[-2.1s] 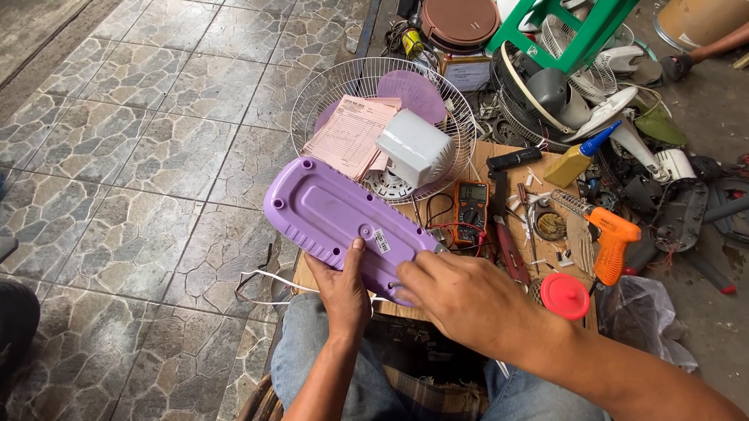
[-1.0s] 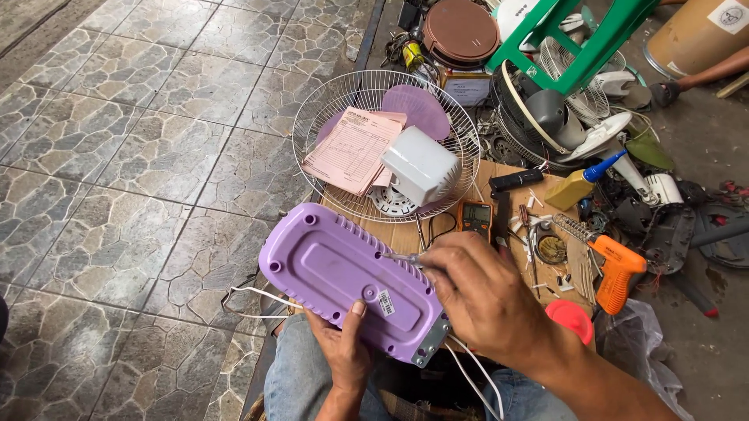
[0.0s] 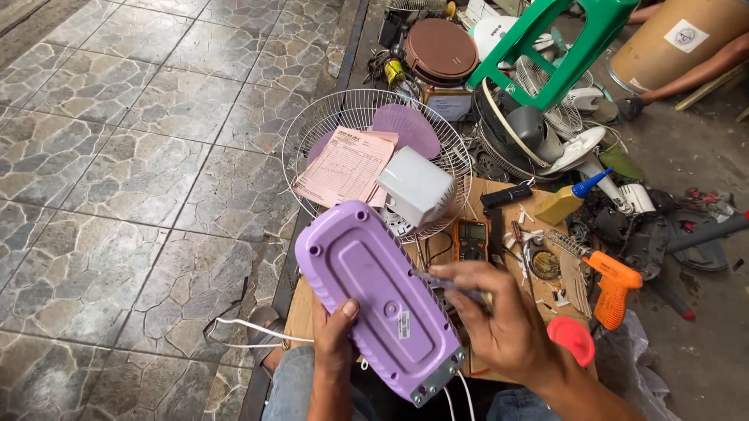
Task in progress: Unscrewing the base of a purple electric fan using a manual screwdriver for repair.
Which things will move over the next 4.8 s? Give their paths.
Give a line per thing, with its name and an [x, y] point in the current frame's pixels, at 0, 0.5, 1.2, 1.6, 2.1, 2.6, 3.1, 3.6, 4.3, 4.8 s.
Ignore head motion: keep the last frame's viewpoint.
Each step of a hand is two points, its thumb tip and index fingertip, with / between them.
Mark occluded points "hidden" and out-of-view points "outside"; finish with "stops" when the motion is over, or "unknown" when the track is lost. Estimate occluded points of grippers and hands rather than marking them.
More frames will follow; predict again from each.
purple plastic fan base: [374, 298] [372, 303] [372, 302] [376, 298] [382, 295] [385, 281] [391, 298] stops
clear-handled screwdriver: [442, 283] [436, 279] [443, 288] [449, 281] [436, 276] [438, 255] [445, 276] [457, 280] [454, 275] [470, 281]
left hand: [351, 307]/[350, 268] [346, 315]/[334, 273] [349, 316]/[335, 282] [356, 311]/[342, 274] [362, 303]/[351, 279] [370, 289]/[344, 253] [386, 309]/[348, 267] [390, 313]/[352, 268] [378, 305]/[343, 269] [383, 310]/[345, 271]
right hand: [454, 301]/[459, 284] [446, 315]/[457, 299] [443, 310]/[452, 297] [435, 300]/[452, 272] [467, 290]/[441, 291] [454, 265]/[463, 262] [465, 283]/[461, 280] [465, 280]/[468, 271] [470, 257]/[482, 276] [455, 285]/[453, 260]

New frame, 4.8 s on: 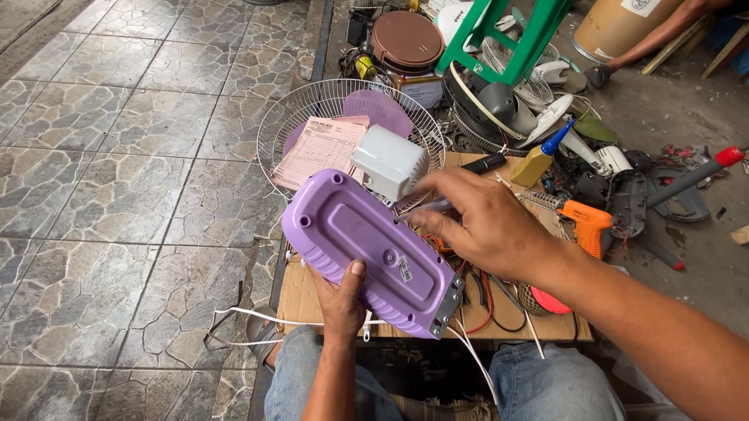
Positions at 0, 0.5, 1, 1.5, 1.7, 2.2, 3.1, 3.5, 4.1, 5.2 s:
clear-handled screwdriver: [428, 209] [422, 215] [419, 212] [412, 212] [415, 209] [406, 281] [364, 285] [363, 287] [370, 282] [378, 281]
left hand: [360, 264]/[321, 234] [357, 263]/[319, 233] [355, 264]/[314, 233] [355, 263]/[319, 232] [345, 263]/[314, 233] [328, 273]/[321, 238] stops
right hand: [414, 212]/[413, 195] [417, 223]/[411, 204] [422, 209]/[426, 185] [436, 212]/[405, 203] [432, 212]/[410, 196] [417, 295]/[417, 271] [379, 305]/[371, 298] [382, 310]/[367, 308] [369, 289]/[369, 281] [398, 305]/[390, 293]

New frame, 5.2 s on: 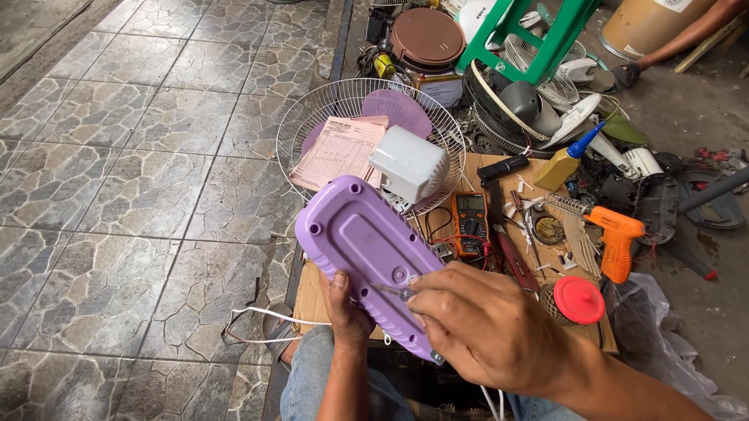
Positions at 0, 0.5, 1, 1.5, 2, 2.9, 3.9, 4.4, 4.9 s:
purple plastic fan base: [377, 260] [374, 259] [376, 258] [376, 256] [383, 256] [378, 253] [375, 228] [363, 221] [366, 222]
clear-handled screwdriver: [400, 292] [384, 299] [378, 297] [370, 296] [383, 302] [392, 293] hidden hidden hidden
left hand: [344, 276]/[341, 239] [339, 275]/[342, 237] [342, 275]/[339, 236] [344, 274]/[343, 242] [351, 274]/[349, 241] [348, 273]/[342, 238] [359, 230]/[341, 215] [354, 228]/[338, 206] [359, 232]/[334, 207]
right hand: [420, 318]/[412, 304] [395, 322]/[394, 317] [385, 320]/[390, 325] [381, 323]/[382, 325] [391, 335]/[375, 338] [385, 313]/[426, 302] [404, 244]/[410, 250] [394, 210]/[403, 230] [402, 195]/[406, 226]

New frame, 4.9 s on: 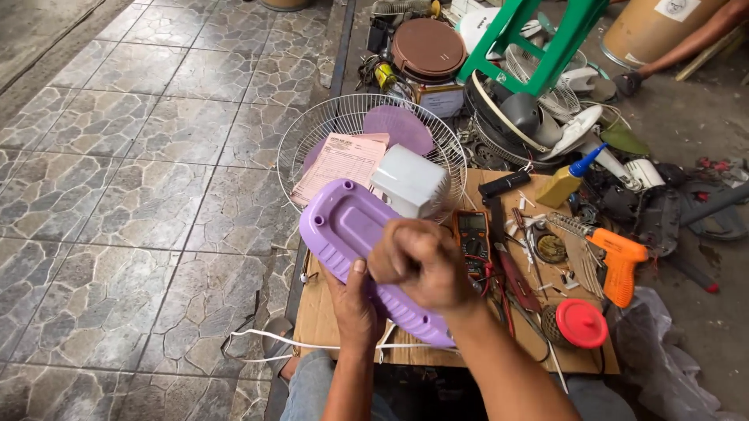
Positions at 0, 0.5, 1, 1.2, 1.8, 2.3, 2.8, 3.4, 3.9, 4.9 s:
purple plastic fan base: [365, 251] [363, 252] [366, 253] [364, 259] [376, 259] [380, 257] [381, 257] [388, 262] [391, 279] [392, 289]
clear-handled screwdriver: hidden hidden hidden [380, 267] [386, 274] [394, 271] [402, 269] [418, 267] [395, 201] [346, 225]
left hand: [359, 263]/[333, 235] [354, 267]/[329, 239] [354, 268]/[332, 241] [352, 267]/[328, 241] [359, 267]/[330, 239] [363, 269]/[339, 239] [364, 269]/[338, 237] [365, 271]/[341, 237] [356, 275]/[352, 249] [358, 266]/[326, 233]
right hand: [403, 238]/[406, 269] [399, 245]/[401, 268] [398, 256]/[418, 277] [399, 255]/[393, 251] [420, 288]/[420, 297] [407, 301]/[386, 296] [387, 276]/[417, 249] [410, 278]/[408, 263] [394, 205]/[401, 190] [364, 228]/[358, 226]

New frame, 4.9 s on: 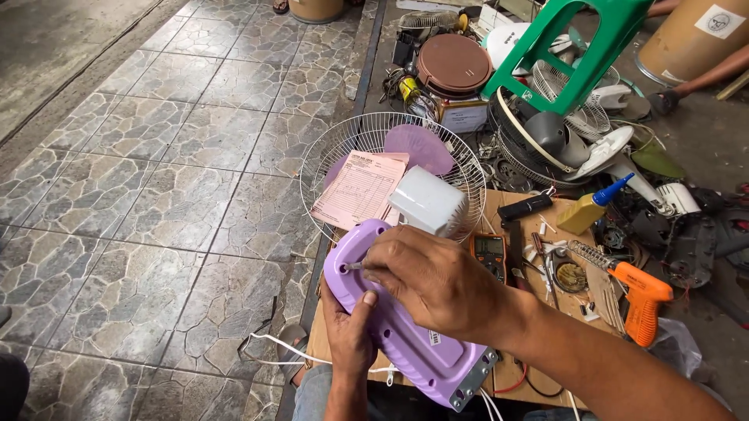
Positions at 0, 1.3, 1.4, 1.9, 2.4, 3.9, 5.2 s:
purple plastic fan base: [401, 318] [388, 317] [385, 317] [390, 309] [401, 308] [402, 315] [405, 307]
clear-handled screwdriver: [357, 267] [331, 254] [343, 258] [346, 254] [341, 267] [342, 269] [347, 263]
right hand: [374, 270]/[369, 269] [360, 229]/[341, 237] [391, 235]/[364, 245] [353, 240]/[367, 236] [379, 261]/[370, 271] [365, 279]/[369, 290] [389, 263]/[346, 252]

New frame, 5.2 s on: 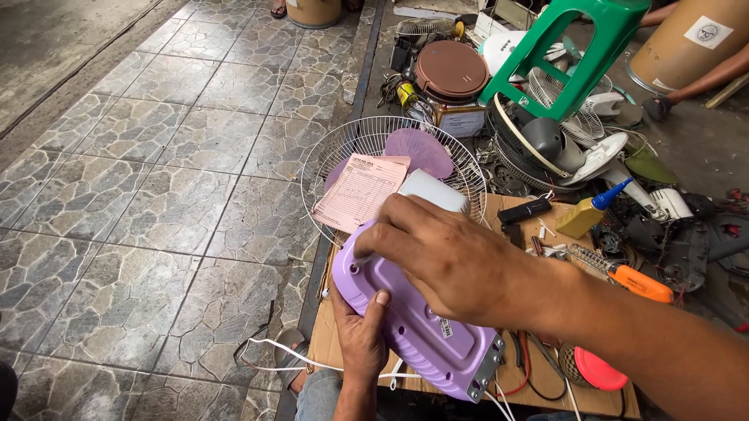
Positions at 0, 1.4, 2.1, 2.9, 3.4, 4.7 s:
clear-handled screwdriver: [360, 262] [411, 231] [401, 222] [389, 212] [410, 209] [398, 229]
left hand: [381, 294]/[349, 255] [367, 306]/[345, 268] [364, 306]/[341, 260] [373, 292]/[345, 259] [384, 294]/[362, 265] [380, 298]/[344, 259]
right hand: [402, 263]/[360, 251] [426, 239]/[416, 220] [401, 250]/[388, 233] [408, 199]/[385, 203] [441, 191]/[420, 189] [447, 242]/[432, 239]

